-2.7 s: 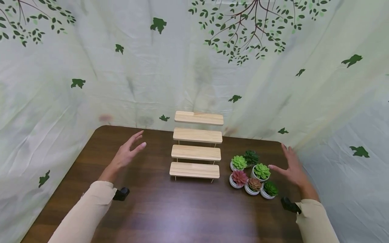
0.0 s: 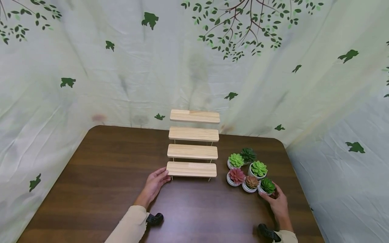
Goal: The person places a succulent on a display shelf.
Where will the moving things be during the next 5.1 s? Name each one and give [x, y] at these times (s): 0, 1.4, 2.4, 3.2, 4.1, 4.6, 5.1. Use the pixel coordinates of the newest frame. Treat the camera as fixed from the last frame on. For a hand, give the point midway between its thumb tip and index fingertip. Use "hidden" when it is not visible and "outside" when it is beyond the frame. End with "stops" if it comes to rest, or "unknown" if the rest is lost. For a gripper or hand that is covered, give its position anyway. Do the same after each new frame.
green succulent in ribbed white pot: [266, 188] [271, 184] [257, 159] [232, 133] [199, 112] [182, 107] [176, 109]
right hand: [260, 186] [264, 184] [251, 158] [225, 133] [193, 113] [176, 108] [170, 110]

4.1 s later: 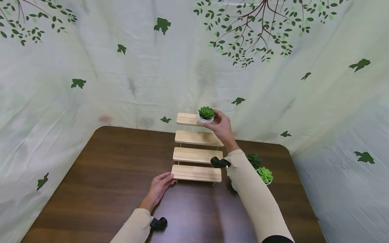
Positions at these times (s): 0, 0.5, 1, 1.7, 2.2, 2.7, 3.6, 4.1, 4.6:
green succulent in ribbed white pot: [206, 115] [190, 110] [183, 112] stops
right hand: [201, 116] [184, 111] [177, 113] [200, 119] [233, 137] [252, 159] [258, 188] [250, 190] [250, 190]

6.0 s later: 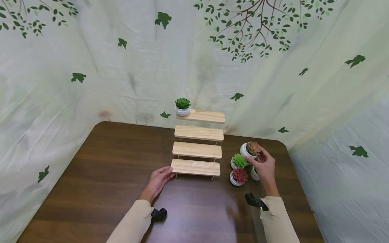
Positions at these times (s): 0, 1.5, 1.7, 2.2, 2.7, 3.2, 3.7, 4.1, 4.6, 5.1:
brown succulent in ribbed white pot: [251, 151] [204, 111] [202, 109] stops
right hand: [245, 150] [199, 110] [196, 110] [193, 109] [196, 109] [220, 123] [237, 148] [243, 163] [239, 173] [234, 176]

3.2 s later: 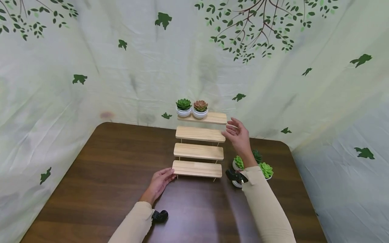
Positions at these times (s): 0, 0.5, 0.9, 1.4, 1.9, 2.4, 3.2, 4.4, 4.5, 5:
red succulent in white pot: [239, 179] [239, 179] [239, 179] [239, 179] [241, 179] [241, 179] [242, 172] [231, 121] [229, 118] [220, 110]
right hand: [221, 125] [239, 150] [245, 165] [241, 175] [236, 178] [234, 177] [236, 171] [224, 121] [222, 117] [214, 110]

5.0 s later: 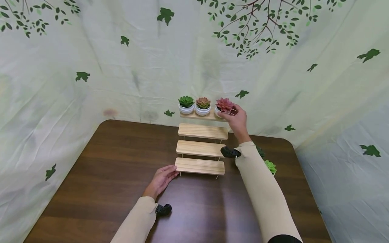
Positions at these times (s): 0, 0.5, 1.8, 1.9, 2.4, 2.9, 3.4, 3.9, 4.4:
light green succulent in tall white pot: [267, 169] [267, 169] [267, 169] [267, 169] [267, 169] [267, 170] [268, 169] [270, 163] [267, 158]
right hand: [217, 107] [215, 107] [259, 140] [263, 143] [266, 160] [261, 168] [262, 167] [263, 161] [260, 156]

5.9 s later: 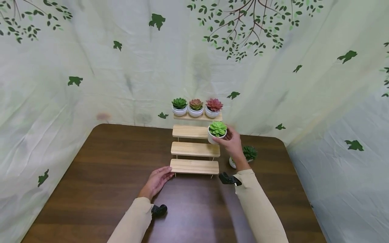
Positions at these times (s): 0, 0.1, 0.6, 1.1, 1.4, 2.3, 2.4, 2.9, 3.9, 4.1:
light green succulent in tall white pot: [217, 132] [213, 131] [199, 125] [186, 124] [181, 125] stops
right hand: [211, 130] [207, 129] [194, 124] [181, 122] [177, 123] [175, 125] [176, 126] [197, 131] [247, 141] [253, 144]

